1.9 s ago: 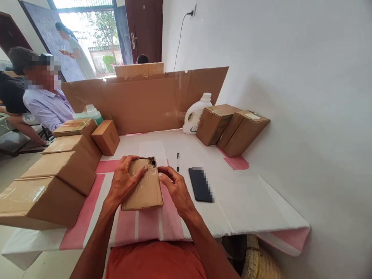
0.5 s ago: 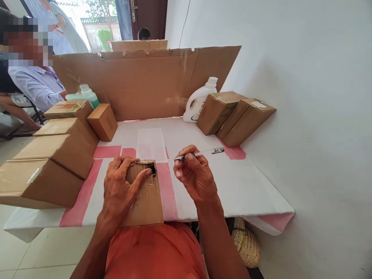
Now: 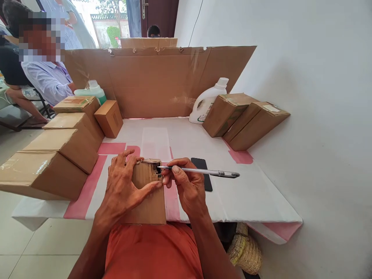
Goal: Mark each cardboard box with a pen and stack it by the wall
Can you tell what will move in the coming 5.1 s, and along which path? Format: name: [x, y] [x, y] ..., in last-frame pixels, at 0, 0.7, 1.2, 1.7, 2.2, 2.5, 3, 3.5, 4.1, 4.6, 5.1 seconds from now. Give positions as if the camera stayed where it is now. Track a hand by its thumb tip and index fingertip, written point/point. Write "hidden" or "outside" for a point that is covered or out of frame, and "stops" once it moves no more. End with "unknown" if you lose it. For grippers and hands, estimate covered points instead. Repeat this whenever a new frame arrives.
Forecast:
plain cardboard box with torn corner: [146, 195] [148, 195] [149, 194] [148, 193] [147, 195] [147, 194] [137, 195] [137, 202] [149, 192] [145, 168] [149, 173]
pen: [199, 171] [194, 177] [226, 158] [180, 152] [177, 156] stops
dark smartphone: [202, 172] [202, 172] [202, 172] [202, 172] [200, 174] [199, 189] [172, 199] [167, 204] [199, 175] stops
left hand: [157, 180]/[143, 161] [156, 178]/[144, 161] [159, 178]/[142, 160] [157, 176]/[141, 160] [158, 176]/[141, 160] [158, 177]/[142, 160] [146, 171]/[142, 160] [141, 172]/[141, 162] [144, 167]/[141, 157] [132, 141]/[136, 136] [128, 173]/[133, 184]
right hand: [173, 166]/[168, 167] [160, 170]/[156, 173] [187, 153]/[184, 162] [178, 162]/[183, 163] [191, 179]/[199, 179] [192, 190]/[190, 187] [176, 207]/[160, 193] [182, 218]/[159, 198] [203, 173]/[199, 181] [201, 180]/[205, 180] [153, 196]/[160, 178]

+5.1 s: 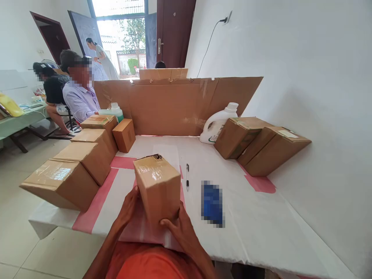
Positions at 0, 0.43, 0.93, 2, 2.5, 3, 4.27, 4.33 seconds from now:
plain cardboard box with torn corner: [158, 190] [151, 194] [148, 195] [134, 159] [123, 163] [113, 155] [111, 152] [111, 152]
narrow cardboard box with white label: [274, 151] [274, 151] [274, 151] [274, 151] [274, 151] [274, 151] [279, 145] [273, 146]
left hand: [138, 187]/[142, 199] [124, 202]/[128, 196] [123, 213]/[127, 198] [111, 165]/[111, 161] [133, 189]/[121, 179] [122, 176]/[115, 170] [260, 146]/[250, 144] unknown
right hand: [160, 215]/[168, 196] [175, 201]/[175, 184] [159, 206]/[156, 201] [147, 172]/[153, 163] unknown

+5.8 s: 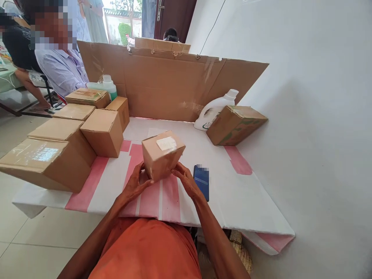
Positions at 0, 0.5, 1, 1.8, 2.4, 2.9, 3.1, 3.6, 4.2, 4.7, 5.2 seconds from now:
narrow cardboard box with white label: [162, 155] [179, 158] [180, 175] [162, 185] [182, 202] [187, 200] [190, 190] [186, 194] [173, 191] [174, 190] [174, 188]
pen: [182, 154] [182, 154] [182, 154] [182, 154] [182, 154] [182, 154] [182, 157] [194, 165] [192, 173] [202, 171] [183, 151]
left hand: [153, 180]/[148, 161] [159, 181]/[155, 159] [151, 170]/[162, 150] [143, 164]/[133, 148] [155, 163]/[151, 151] [153, 165]/[150, 154] [159, 171]/[153, 153] [164, 177]/[161, 153] [163, 179]/[161, 153] [163, 178]/[160, 154] [162, 175]/[158, 154]

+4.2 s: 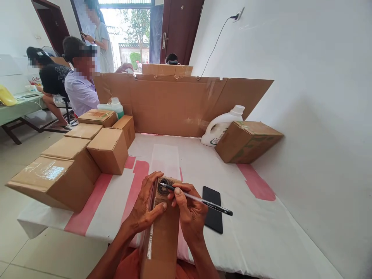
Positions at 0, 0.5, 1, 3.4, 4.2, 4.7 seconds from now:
narrow cardboard box with white label: [163, 229] [163, 227] [163, 224] [165, 265] [157, 228] [146, 212]
pen: [195, 198] [208, 197] [189, 170] hidden [183, 186] [183, 186]
dark smartphone: [213, 209] [213, 209] [213, 209] [178, 212] [209, 194] [210, 197]
left hand: [164, 203]/[162, 174] [164, 202]/[161, 175] [162, 199]/[159, 175] [162, 205]/[156, 178] [150, 189]/[146, 169] [138, 180]/[144, 180]
right hand: [176, 187]/[171, 186] [185, 187]/[181, 195] [187, 172]/[186, 176] [182, 238]/[168, 217] [211, 198]/[217, 198] [157, 250]/[161, 210]

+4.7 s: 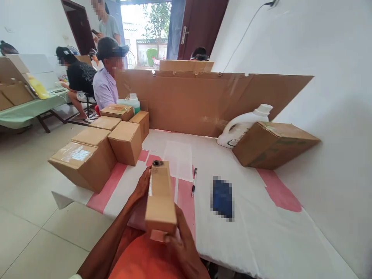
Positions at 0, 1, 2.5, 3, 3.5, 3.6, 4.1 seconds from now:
narrow cardboard box with white label: [160, 197] [136, 167] hidden hidden hidden [106, 157] [106, 157]
cardboard box with green print: [273, 146] [273, 146] [273, 146] [273, 146] [295, 153] [280, 143] [159, 156]
left hand: [151, 171]/[156, 173] [124, 194]/[120, 183] [257, 141]/[245, 137] [261, 134]/[255, 138] [278, 139]/[268, 135] [254, 144]/[244, 130] [151, 181]/[144, 165]
right hand: [166, 234]/[171, 201] [135, 197]/[131, 188] [290, 153]/[294, 158] [302, 153]/[285, 158] [313, 168]/[297, 158] [299, 164]/[282, 152] [184, 156]/[173, 152]

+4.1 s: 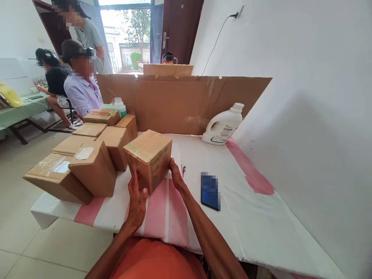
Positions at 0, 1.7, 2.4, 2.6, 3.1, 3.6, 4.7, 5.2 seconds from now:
cardboard box with green print: [149, 159] [181, 186] [158, 173] [152, 175] [154, 180] [150, 176] hidden [159, 227]
left hand: [142, 186]/[134, 171] [153, 171]/[159, 176] [133, 167]/[134, 180] [127, 170]/[130, 178] [144, 168]/[144, 154] [153, 149]/[154, 152] unknown

